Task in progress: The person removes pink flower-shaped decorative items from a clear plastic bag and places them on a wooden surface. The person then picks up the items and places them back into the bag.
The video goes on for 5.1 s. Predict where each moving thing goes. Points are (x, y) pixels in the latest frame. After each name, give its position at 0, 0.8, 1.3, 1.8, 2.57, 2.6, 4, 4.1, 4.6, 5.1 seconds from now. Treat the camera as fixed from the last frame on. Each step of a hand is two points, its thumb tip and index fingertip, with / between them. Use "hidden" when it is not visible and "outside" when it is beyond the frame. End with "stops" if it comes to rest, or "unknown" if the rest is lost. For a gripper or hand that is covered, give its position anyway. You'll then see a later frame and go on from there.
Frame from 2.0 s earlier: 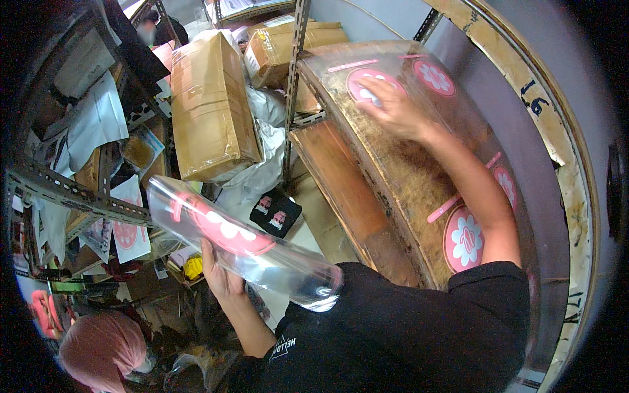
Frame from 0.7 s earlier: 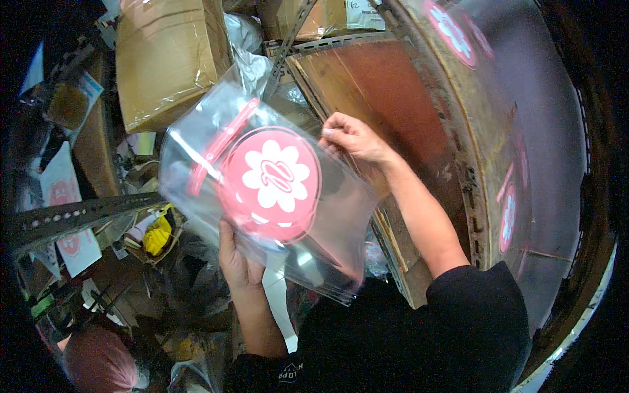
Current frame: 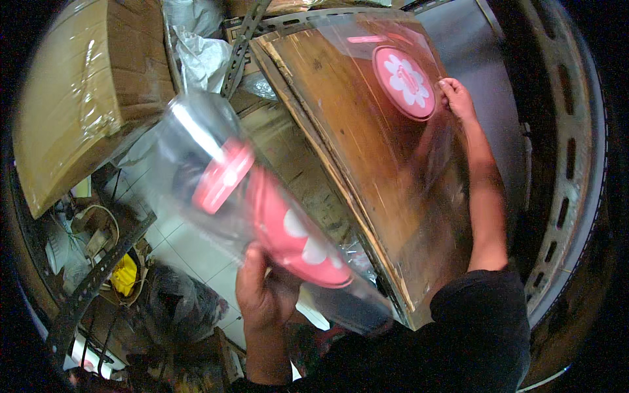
stack of clear plastic bags with pink flower logos: (267, 224) (259, 232) (253, 247) (249, 263) (238, 333) (233, 336) (245, 292) (246, 295) (250, 301) (259, 302)
clear plastic bag with pink flower logo: (408, 103) (429, 78) (426, 73) (427, 74) stops
clear plastic bag with pink flower logo: hidden hidden hidden hidden hidden hidden (365, 103) (362, 97) (355, 94) (362, 98)
left hand: (243, 250)/(272, 224) (227, 261)/(243, 242) (223, 275)/(235, 255) (219, 294)/(234, 274) (212, 383)/(217, 347) (209, 389)/(213, 354) (218, 313)/(231, 291) (223, 314)/(236, 293) (227, 317)/(240, 295) (232, 320)/(242, 295)
right hand: (440, 82)/(438, 83) (453, 62)/(462, 61) (430, 84)/(436, 76) (433, 82)/(440, 74) (284, 315)/(261, 285) (284, 320)/(262, 293) (412, 79)/(410, 83) (409, 74)/(407, 78) (400, 71)/(401, 74) (390, 127)/(402, 111)

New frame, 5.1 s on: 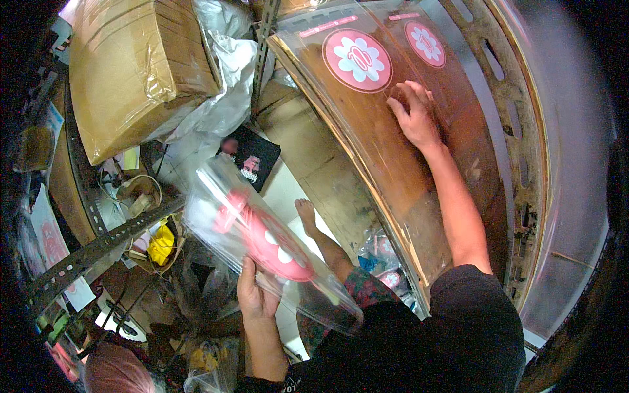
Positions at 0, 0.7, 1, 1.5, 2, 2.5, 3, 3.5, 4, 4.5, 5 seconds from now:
stack of clear plastic bags with pink flower logos: (272, 246) (276, 258) (276, 261) (273, 261) (273, 258) (272, 260) (273, 261) (273, 263) (274, 262) (272, 261) (269, 270)
left hand: (245, 258)/(259, 240) (250, 271)/(262, 252) (250, 275)/(261, 256) (248, 274)/(261, 253) (247, 273)/(261, 255) (249, 273)/(262, 255) (249, 275)/(263, 256) (248, 275)/(261, 256) (249, 276)/(263, 258) (247, 274)/(262, 255) (249, 289)/(262, 265)
right hand: (393, 100)/(402, 86) (391, 110)/(401, 95) (392, 112)/(402, 97) (443, 101)/(451, 97) (437, 103)/(447, 96) (409, 124)/(416, 108) (408, 124)/(416, 108) (412, 121)/(420, 106) (422, 91)/(432, 81) (420, 93)/(431, 83) (328, 202)/(323, 167)

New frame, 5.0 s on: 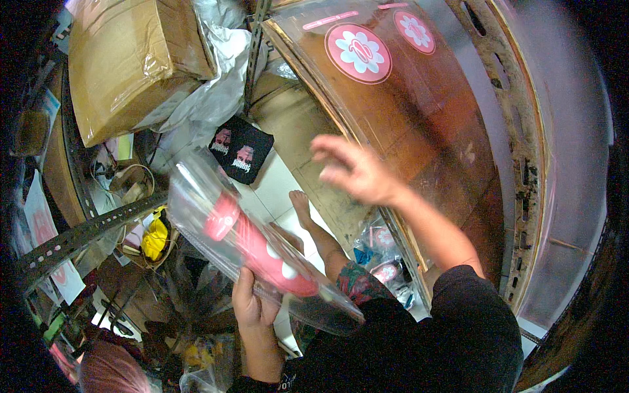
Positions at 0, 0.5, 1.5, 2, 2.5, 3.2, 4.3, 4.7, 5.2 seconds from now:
stack of clear plastic bags with pink flower logos: (263, 251) (254, 246) (291, 269) (305, 265) (309, 267) (310, 268) (317, 292) (314, 288) (358, 267)
clear plastic bag with pink flower logo: hidden hidden (471, 178) (474, 155) (474, 151) stops
clear plastic bag with pink flower logo: hidden hidden hidden hidden hidden hidden hidden (325, 280) (391, 241)
left hand: (242, 270)/(255, 246) (212, 286)/(224, 260) (270, 292)/(278, 268) (282, 291)/(291, 272) (287, 292)/(295, 270) (290, 291)/(296, 270) (306, 327)/(307, 300) (285, 331)/(288, 304) (339, 277)/(348, 261)
right hand: (324, 177)/(318, 143) (320, 207)/(315, 197) (495, 168)/(494, 167) (493, 146)/(502, 140) (469, 155)/(474, 145) (471, 155)/(475, 144) (351, 275)/(333, 251) (380, 248)/(375, 238) (449, 211)/(448, 213)

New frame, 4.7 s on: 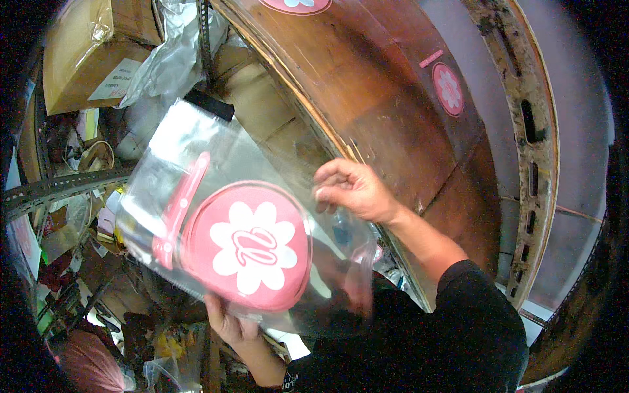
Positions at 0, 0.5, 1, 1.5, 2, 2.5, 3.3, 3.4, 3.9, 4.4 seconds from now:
stack of clear plastic bags with pink flower logos: (244, 251) (296, 222) (299, 221) (291, 232) (289, 237) (288, 244) (277, 272) (284, 269) (368, 294) (380, 306)
clear plastic bag with pink flower logo: (258, 241) (346, 193) (400, 158) (404, 143) stops
clear plastic bag with pink flower logo: hidden hidden hidden hidden hidden hidden hidden (306, 264) (385, 278) (454, 249)
left hand: (208, 305)/(213, 271) (269, 233)/(283, 214) (286, 229)/(300, 214) (274, 244)/(288, 228) (272, 249)/(284, 232) (265, 257)/(277, 240) (233, 320)/(239, 290) (242, 322)/(247, 293) (347, 343)/(345, 317) (363, 324)/(372, 306)
right hand: (321, 194)/(316, 184) (418, 148)/(417, 150) (441, 137)/(441, 140) (444, 124)/(448, 120) (408, 156)/(418, 134) (410, 159)/(420, 138) (345, 239)/(339, 222) (386, 225)/(386, 212) (448, 241)/(447, 240) (484, 241)/(482, 239)

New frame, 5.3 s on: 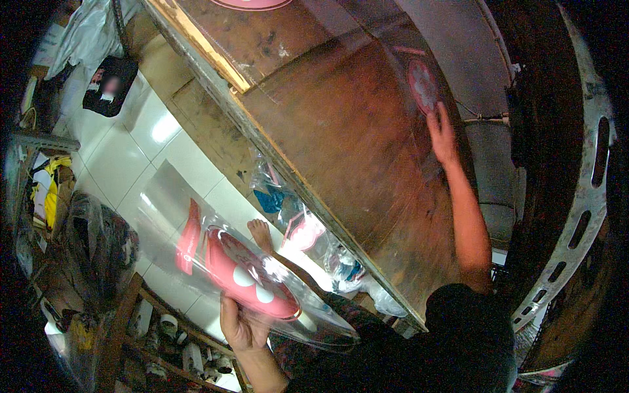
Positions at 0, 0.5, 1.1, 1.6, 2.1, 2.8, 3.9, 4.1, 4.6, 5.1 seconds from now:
stack of clear plastic bags with pink flower logos: (246, 270) (247, 271) (248, 272) (248, 272) (247, 272) (242, 270) (270, 302) (268, 298) stops
clear plastic bag with pink flower logo: hidden hidden hidden hidden hidden hidden (311, 231) (363, 197) (377, 161) (382, 159)

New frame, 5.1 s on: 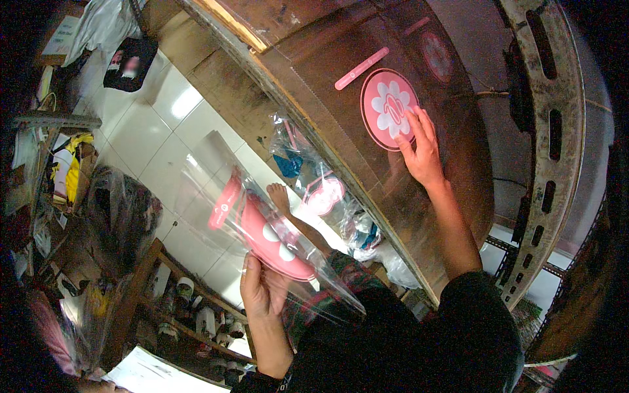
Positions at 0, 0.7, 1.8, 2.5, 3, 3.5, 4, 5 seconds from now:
stack of clear plastic bags with pink flower logos: (273, 241) (268, 244) (324, 296) (345, 302) (339, 289) (335, 290) (338, 290) (340, 290)
clear plastic bag with pink flower logo: (393, 121) (392, 118) (378, 97) stops
clear plastic bag with pink flower logo: hidden hidden (335, 284) (465, 201) (467, 190) (475, 159) stops
left hand: (249, 256)/(262, 238) (246, 259)/(259, 240) (303, 330)/(308, 303) (328, 315)/(331, 296) (325, 305)/(329, 289) (322, 303)/(325, 291) (326, 303)/(329, 289) (327, 302)/(331, 292)
right hand: (399, 137)/(409, 113) (397, 135)/(409, 110) (393, 250)/(393, 242) (483, 185)/(484, 181) (459, 194)/(468, 182) (471, 157)/(477, 146) stops

